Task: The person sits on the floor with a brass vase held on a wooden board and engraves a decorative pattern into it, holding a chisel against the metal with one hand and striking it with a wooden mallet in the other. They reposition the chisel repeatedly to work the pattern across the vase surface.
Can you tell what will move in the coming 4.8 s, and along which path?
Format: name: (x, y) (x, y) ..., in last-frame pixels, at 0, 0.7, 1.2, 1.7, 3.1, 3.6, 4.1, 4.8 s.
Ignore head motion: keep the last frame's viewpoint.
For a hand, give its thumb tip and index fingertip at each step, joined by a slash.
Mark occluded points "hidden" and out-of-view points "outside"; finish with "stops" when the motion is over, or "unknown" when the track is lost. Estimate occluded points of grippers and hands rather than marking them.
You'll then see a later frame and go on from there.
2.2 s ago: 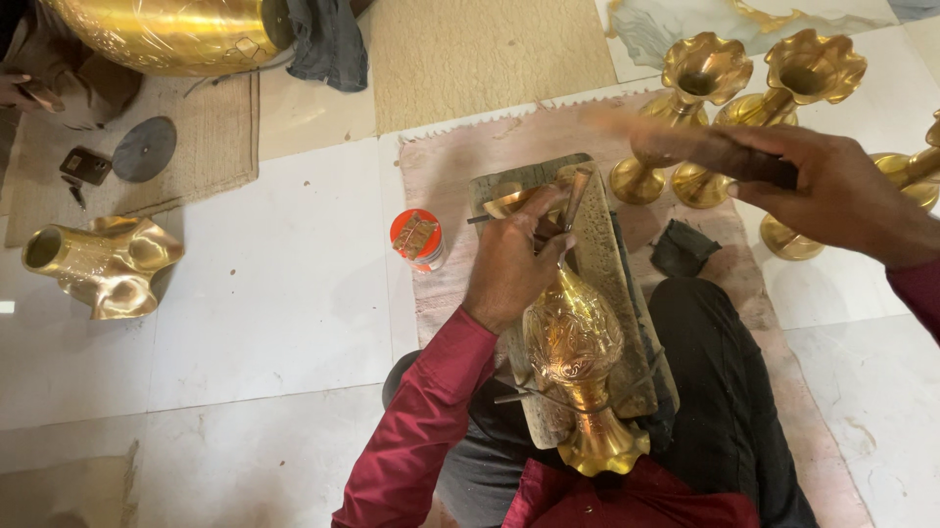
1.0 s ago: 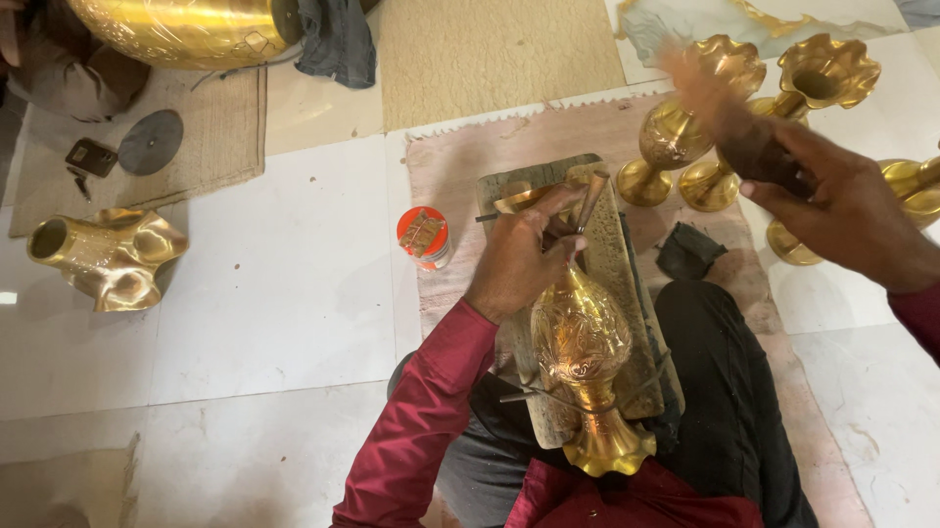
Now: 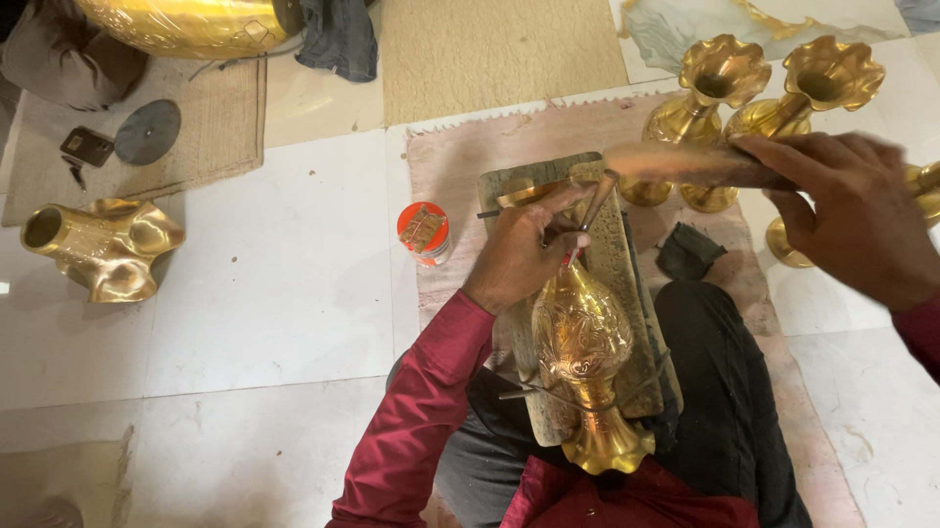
metal engraving chisel: (592, 213) (564, 220) (566, 219) (570, 221) (571, 222) (526, 220) (508, 245) (574, 212)
wooden mallet stick: (705, 164) (689, 106) (686, 103) (654, 150) (669, 147) (711, 204) (648, 270) (703, 174)
left hand: (586, 241)/(593, 183) (568, 246)/(557, 192) (570, 246)/(561, 193) (572, 248)/(564, 192) (570, 245)/(572, 193) (536, 237)/(506, 185) (528, 256)/(497, 214) (580, 245)/(571, 201)
right hand: (769, 195)/(750, 141) (738, 171)/(731, 107) (724, 169)/(712, 89) (748, 163)/(703, 117) (767, 155)/(726, 115) (740, 261)/(743, 196) (652, 336)/(649, 308) (748, 238)/(739, 170)

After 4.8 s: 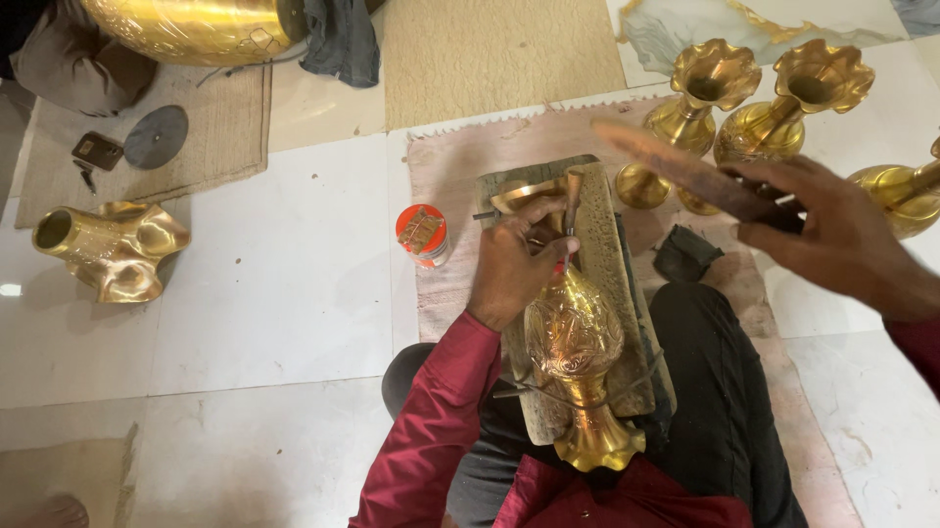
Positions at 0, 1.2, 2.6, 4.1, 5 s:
wooden mallet stick: (698, 176) (680, 158) (680, 164) (676, 161) (712, 145)
right hand: (743, 240)/(734, 173) (743, 191)/(711, 136) (753, 195)/(722, 140) (758, 191)/(722, 141) (751, 186)/(714, 142)

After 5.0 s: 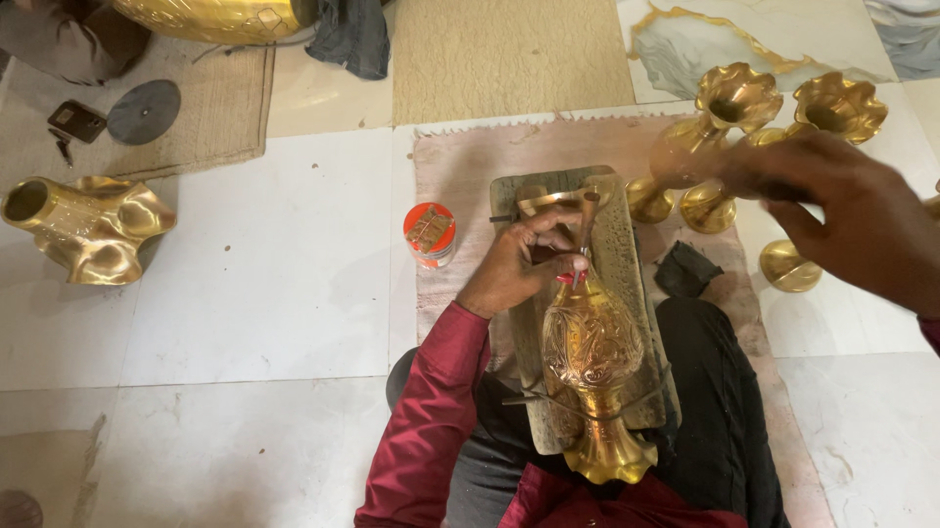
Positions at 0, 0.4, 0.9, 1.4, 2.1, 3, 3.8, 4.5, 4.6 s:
metal engraving chisel: (585, 235) (578, 238) (577, 238) (573, 239) (509, 264) (518, 263) (620, 245) stops
wooden mallet stick: (730, 166) (703, 164) (700, 165) (691, 154) (660, 306) (633, 300) (722, 272) (792, 213) (727, 234)
left hand: (586, 263)/(589, 216) (581, 261)/(587, 213) (580, 260)/(586, 212) (580, 262)/(584, 213) (517, 268)/(500, 246) (536, 274)/(505, 243) (606, 268)/(635, 221) (593, 259)/(634, 223) (599, 261)/(634, 222)
right hand: (765, 208)/(733, 163) (767, 198)/(745, 139) (772, 196)/(742, 139) (760, 185)/(739, 130) (618, 374)/(642, 335) (620, 336)/(612, 326) (736, 334)/(748, 273) (770, 287)/(793, 223) (773, 290)/(779, 231)

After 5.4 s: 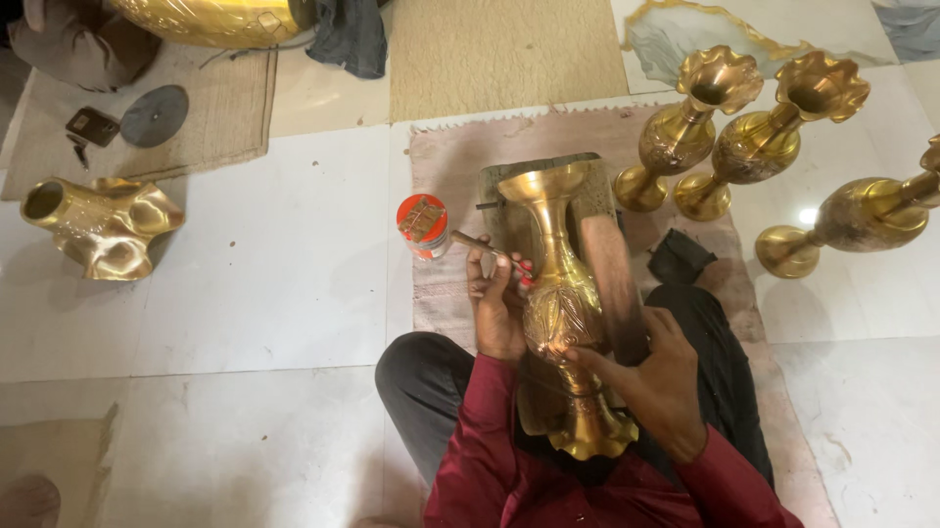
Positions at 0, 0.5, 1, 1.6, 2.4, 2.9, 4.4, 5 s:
metal engraving chisel: (492, 252) (502, 255) (548, 218) (593, 214) (596, 208) stops
wooden mallet stick: (614, 290) (621, 297) (666, 301) (706, 219) (710, 178) (713, 183) (698, 196) (728, 169)
left hand: (501, 253)/(484, 233) (519, 267)/(497, 237) (568, 239)/(554, 201) (585, 243)/(588, 209) (588, 242)/(586, 205) (591, 241)/(587, 200) (595, 242)/(599, 204) (592, 238)/(597, 202)
right hand: (575, 353)/(616, 323) (604, 338)/(602, 329) (646, 324)/(643, 320) (725, 275)/(725, 229) (713, 219)/(705, 163) (719, 230)/(715, 175) (721, 237)/(724, 184) (736, 223)/(734, 170)

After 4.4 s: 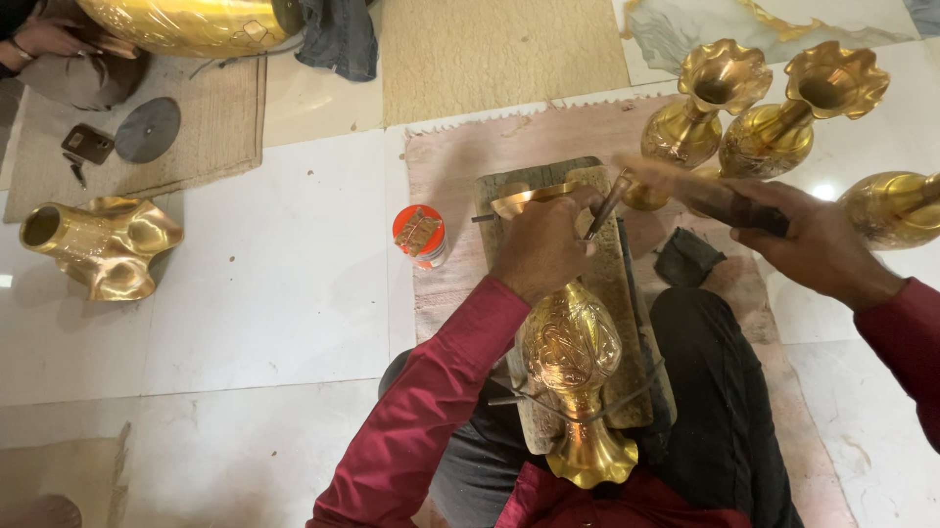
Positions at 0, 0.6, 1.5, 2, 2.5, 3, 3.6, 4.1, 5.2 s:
metal engraving chisel: (604, 211) (598, 212) (602, 213) (601, 213) (597, 218) (599, 224) (597, 224) (599, 219) (588, 228)
wooden mallet stick: (705, 194) (735, 166) (713, 191) (711, 188) (707, 188) (715, 186) (751, 164) (716, 186) (732, 176)
right hand: (730, 237)/(732, 180) (745, 224)/(742, 166) (746, 232)/(732, 174) (755, 227)/(741, 172) (753, 228)/(734, 174) (749, 236)/(745, 174) (761, 235)/(767, 163) (778, 225)/(754, 166) (761, 226)/(737, 174)

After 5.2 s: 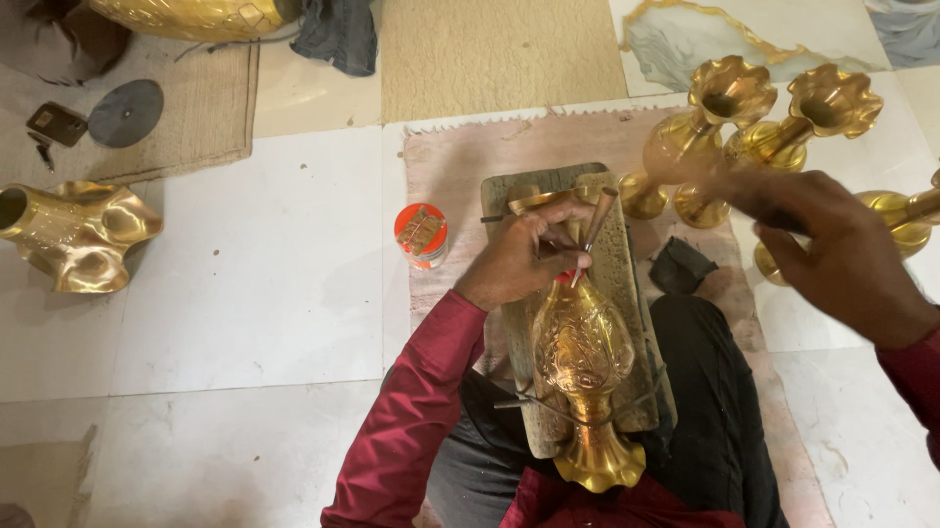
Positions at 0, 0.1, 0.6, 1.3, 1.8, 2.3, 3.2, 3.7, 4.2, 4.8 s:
metal engraving chisel: (592, 233) (591, 231) (586, 239) (582, 242) (583, 241) (580, 238) (571, 244) (564, 247) (577, 236) (618, 239)
wooden mallet stick: (734, 188) (728, 185) (746, 153) (744, 159) (743, 143) (728, 176) (734, 140) (725, 148) (720, 232) (736, 251)
left hand: (590, 264)/(596, 210) (588, 265)/(595, 214) (586, 265)/(592, 214) (578, 265)/(587, 215) (579, 265)/(585, 217) (576, 264)/(581, 216) (563, 263)/(571, 220) (560, 268)/(564, 224) (580, 257)/(584, 212) (602, 261)/(631, 208)
right hand: (760, 237)/(740, 186) (760, 234)/(747, 169) (757, 226)/(754, 166) (752, 221)/(760, 153) (750, 220)/(756, 146) (758, 219)/(740, 163) (758, 210)/(761, 132) (746, 215)/(755, 137) (738, 289)/(748, 231) (739, 316)/(758, 260)

